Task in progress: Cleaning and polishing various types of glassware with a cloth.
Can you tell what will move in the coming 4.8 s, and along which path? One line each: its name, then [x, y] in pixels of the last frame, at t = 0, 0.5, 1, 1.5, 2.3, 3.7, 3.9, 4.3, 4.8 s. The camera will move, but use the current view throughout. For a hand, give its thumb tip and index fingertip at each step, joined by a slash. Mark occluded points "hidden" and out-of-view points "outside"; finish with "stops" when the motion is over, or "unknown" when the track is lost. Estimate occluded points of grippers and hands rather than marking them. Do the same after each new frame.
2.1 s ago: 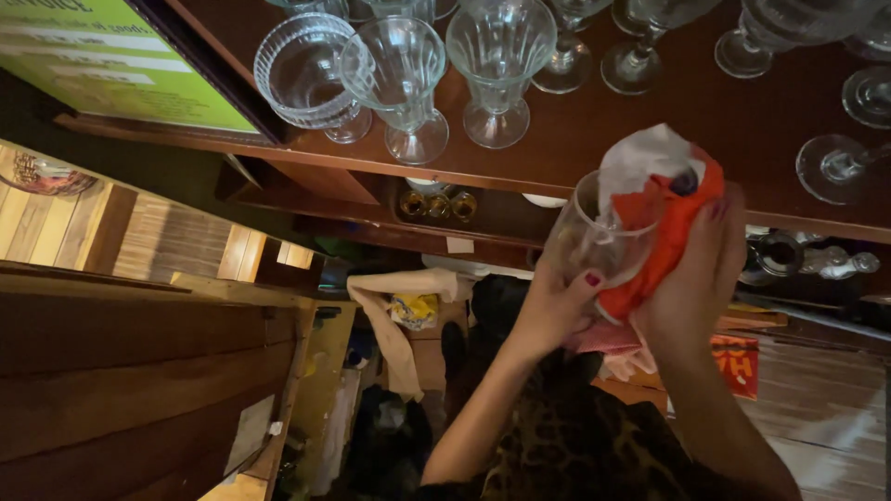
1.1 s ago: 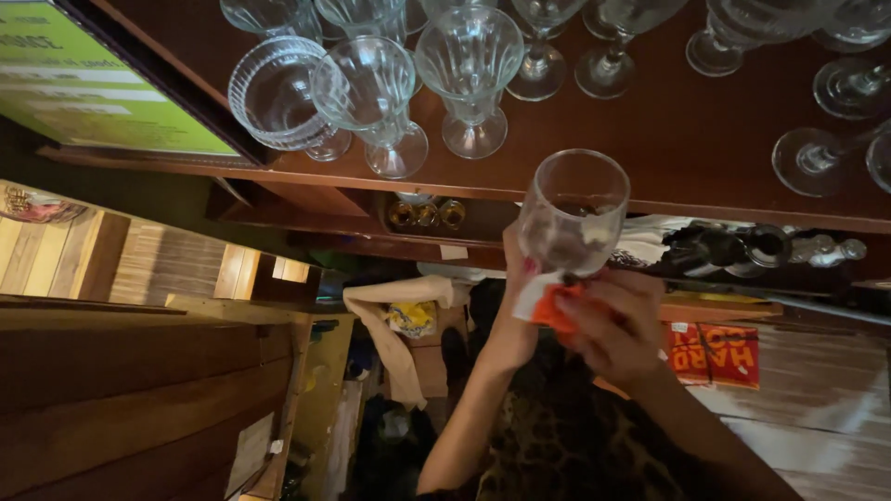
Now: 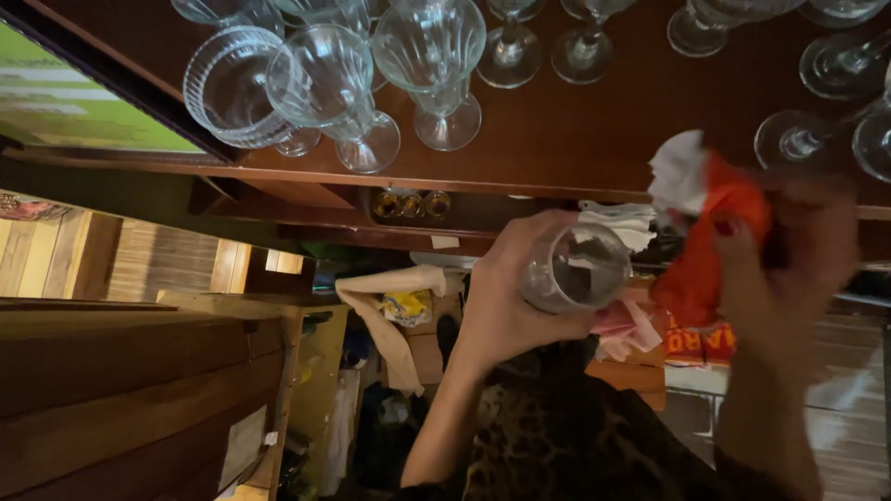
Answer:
orange and white cloth: [707, 230] [622, 256] [636, 224] [590, 213] [602, 197] [582, 185] [594, 190] [553, 196] [596, 205]
narrow clear wine glass: [574, 267] [566, 272] [563, 268] [547, 262] [545, 247] [549, 241] [534, 233] [545, 240] [528, 211]
left hand: [594, 313]/[571, 216] [595, 306]/[572, 219] [597, 320]/[580, 213] [595, 306]/[563, 214] [579, 285]/[545, 201] [591, 253]/[543, 199] [577, 246]/[521, 193] [578, 282]/[555, 184] [551, 216]/[496, 180]
right hand: [733, 214]/[764, 174] [588, 256]/[562, 205] [617, 244]/[637, 145] [598, 248]/[590, 183] [600, 240]/[619, 208] [595, 230]/[603, 189] [591, 229]/[613, 199] [594, 225]/[591, 176] [584, 234]/[604, 187]

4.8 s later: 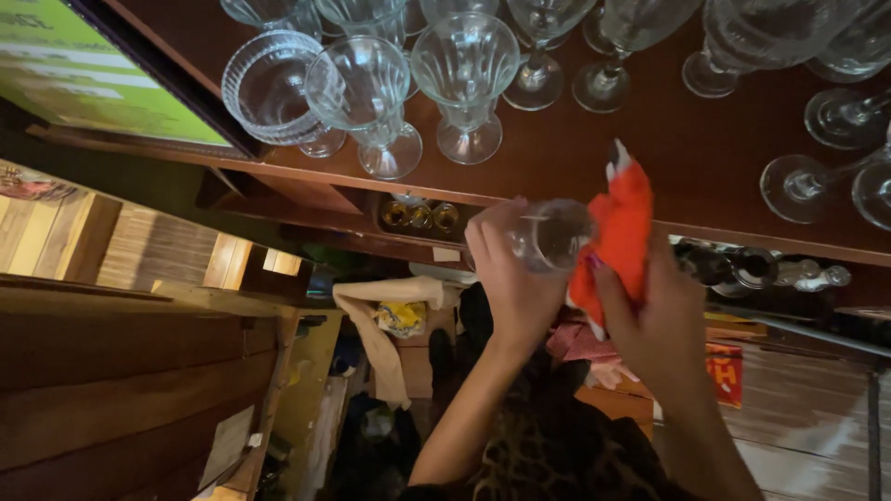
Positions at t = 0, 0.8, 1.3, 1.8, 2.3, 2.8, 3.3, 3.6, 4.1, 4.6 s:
orange and white cloth: [617, 237] [625, 278] [659, 201] [618, 213] [619, 256] [581, 273] [571, 271] [561, 283] [598, 270] [572, 271]
narrow clear wine glass: [548, 237] [558, 256] [578, 268] [550, 254] [546, 251] [540, 268] [548, 267] [544, 272] [559, 269] [558, 268]
left hand: [570, 243]/[520, 204] [590, 290]/[553, 225] [599, 312]/[581, 227] [592, 276]/[545, 199] [579, 276]/[527, 199] [577, 294]/[566, 217] [583, 308]/[570, 220] [577, 313]/[567, 227] [592, 308]/[573, 220] [589, 301]/[569, 219]
right hand: [603, 264]/[625, 219] [595, 284]/[612, 245] [651, 246]/[668, 187] [616, 244]/[618, 201] [627, 281]/[646, 235] [593, 310]/[588, 245] [583, 290]/[578, 249] [576, 310]/[552, 270] [632, 275]/[609, 244] [578, 277]/[574, 242]

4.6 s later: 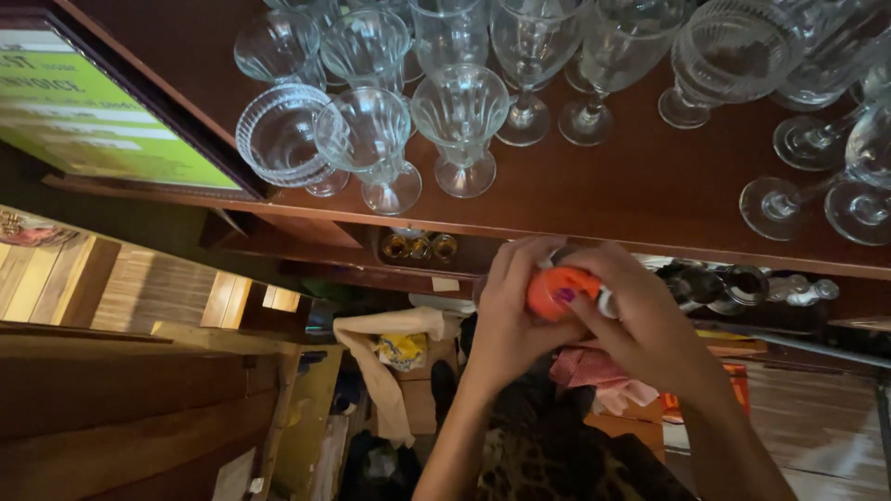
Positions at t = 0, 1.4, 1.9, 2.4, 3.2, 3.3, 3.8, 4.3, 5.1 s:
orange and white cloth: [564, 291] [524, 341] [521, 317] [554, 292] [556, 279] [557, 279] [560, 254] [562, 258] [559, 295]
narrow clear wine glass: [550, 288] [472, 246] [479, 208] [568, 155] [572, 125] [572, 122] [570, 107] [558, 86] [556, 100]
left hand: [582, 320]/[558, 242] [541, 300]/[485, 204] [531, 275]/[497, 199] [565, 246]/[551, 203] [560, 225]/[547, 182] [558, 221]/[548, 179] [556, 237]/[536, 184] [549, 244]/[541, 194] [549, 249]/[536, 206]
right hand: [570, 296]/[564, 263] [511, 293]/[510, 262] [520, 267]/[519, 241] [555, 234]/[565, 213] [558, 224]/[556, 191] [559, 220]/[558, 189] [562, 224]/[577, 198] [560, 222]/[565, 188] [553, 241]/[534, 186]

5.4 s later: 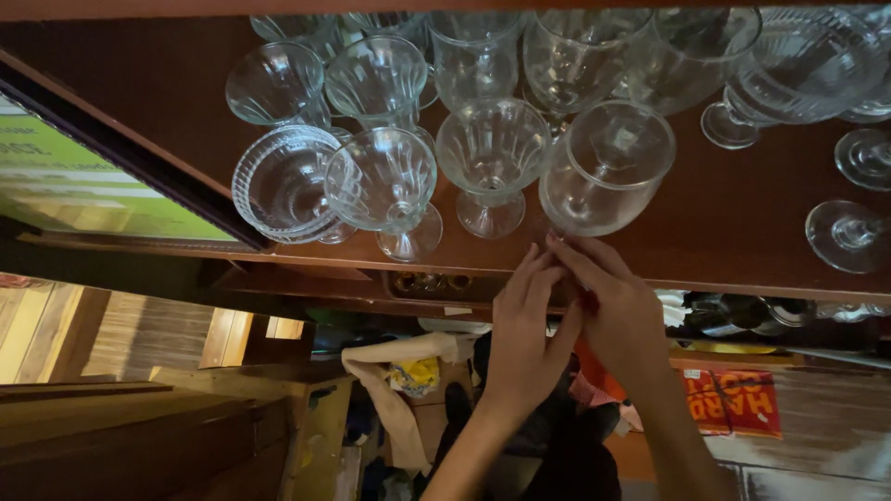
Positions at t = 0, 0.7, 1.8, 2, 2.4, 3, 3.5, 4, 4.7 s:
orange and white cloth: [590, 355] [596, 357] [733, 396] [811, 404] [888, 409] outside [851, 371] [847, 371] [832, 379]
narrow clear wine glass: [600, 181] [614, 170] [640, 195] stops
large clear wine glass: [863, 234] [863, 234] [863, 234] [863, 234] [863, 234] [745, 199] [766, 196] [784, 197] [809, 216]
left hand: [577, 306]/[559, 261] [583, 305]/[572, 262] [714, 345]/[717, 336] [782, 356]/[783, 343] [844, 353]/[849, 340] [837, 311]/[839, 264] [826, 306]/[815, 243] [824, 299]/[815, 242] [808, 312]/[810, 261]
right hand: [572, 288]/[554, 234] [590, 295]/[563, 234] [730, 334]/[728, 303] [800, 345]/[804, 311] [872, 337]/[876, 309] [858, 302]/[884, 252] [831, 294]/[841, 249] [832, 293]/[847, 248] [805, 277]/[813, 253]

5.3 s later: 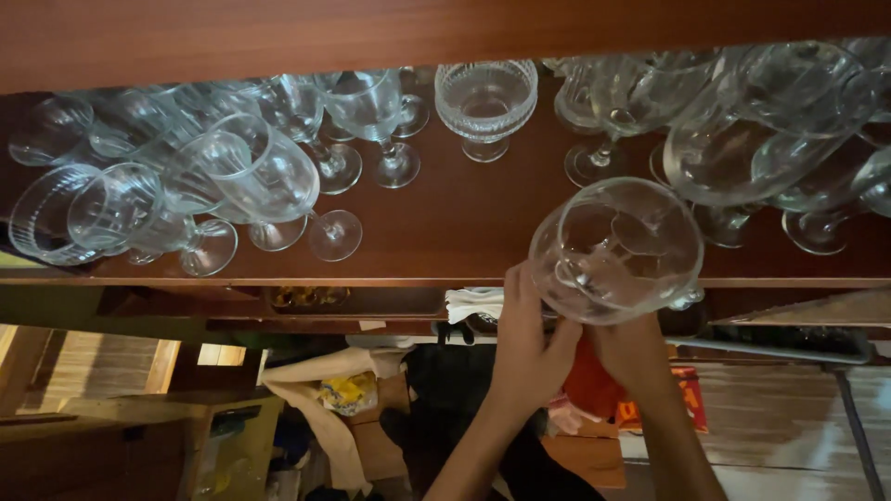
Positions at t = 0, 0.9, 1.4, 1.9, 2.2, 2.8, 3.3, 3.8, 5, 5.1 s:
orange and white cloth: [590, 376] [576, 395] [592, 347] [604, 349] [599, 319] [581, 318] [581, 309] [579, 328] [427, 315] [427, 311]
large clear wine glass: [610, 257] [475, 327] [506, 335] [504, 363] [522, 392] [516, 343] [502, 342] [484, 339] [279, 347] [267, 350]
left hand: [576, 308]/[558, 253] [535, 365]/[465, 279] [560, 380]/[492, 287] [569, 411]/[491, 290] [563, 429]/[511, 306] [560, 395]/[501, 294] [557, 380]/[491, 286] [539, 366]/[480, 285] [368, 383]/[329, 289] [365, 385]/[324, 304]
right hand: [582, 300]/[579, 266] [543, 350]/[525, 310] [612, 288]/[619, 275] [597, 354]/[625, 303] [633, 313]/[638, 270] [593, 311]/[583, 287] [595, 309]/[582, 281] [578, 338]/[576, 309] [439, 312]/[438, 293] [436, 299]/[433, 291]

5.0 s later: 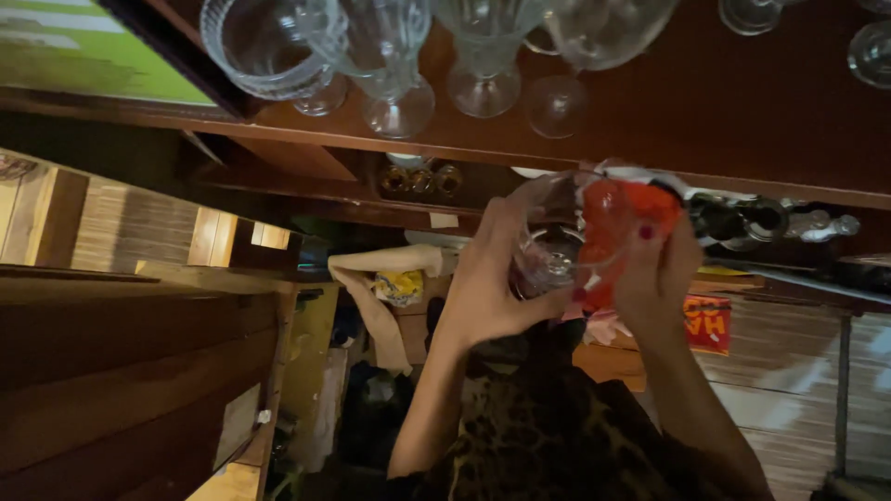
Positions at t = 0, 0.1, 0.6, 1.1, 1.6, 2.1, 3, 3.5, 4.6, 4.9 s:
orange and white cloth: [624, 225] [614, 222] [554, 238] [566, 213] [536, 264] [568, 210] [543, 249] [561, 237] [536, 243] [505, 257]
large clear wine glass: [564, 237] [556, 239] [519, 203] [505, 220] [492, 210] [508, 231] [501, 218] [497, 243] [459, 248] [459, 248]
left hand: [575, 293]/[536, 180] [567, 294]/[535, 197] [505, 220]/[474, 160] [533, 277]/[469, 186] [515, 253]/[451, 173] [523, 288]/[477, 177] [531, 270]/[467, 176] [525, 296]/[464, 189] [486, 288]/[448, 197] [494, 299]/[471, 200]
right hand: [648, 223]/[639, 202] [641, 208]/[618, 201] [539, 253]/[566, 179] [573, 217]/[566, 184] [528, 285]/[543, 219] [576, 221]/[568, 174] [532, 268]/[539, 195] [577, 225]/[569, 211] [548, 270]/[581, 204] [516, 298]/[485, 248]

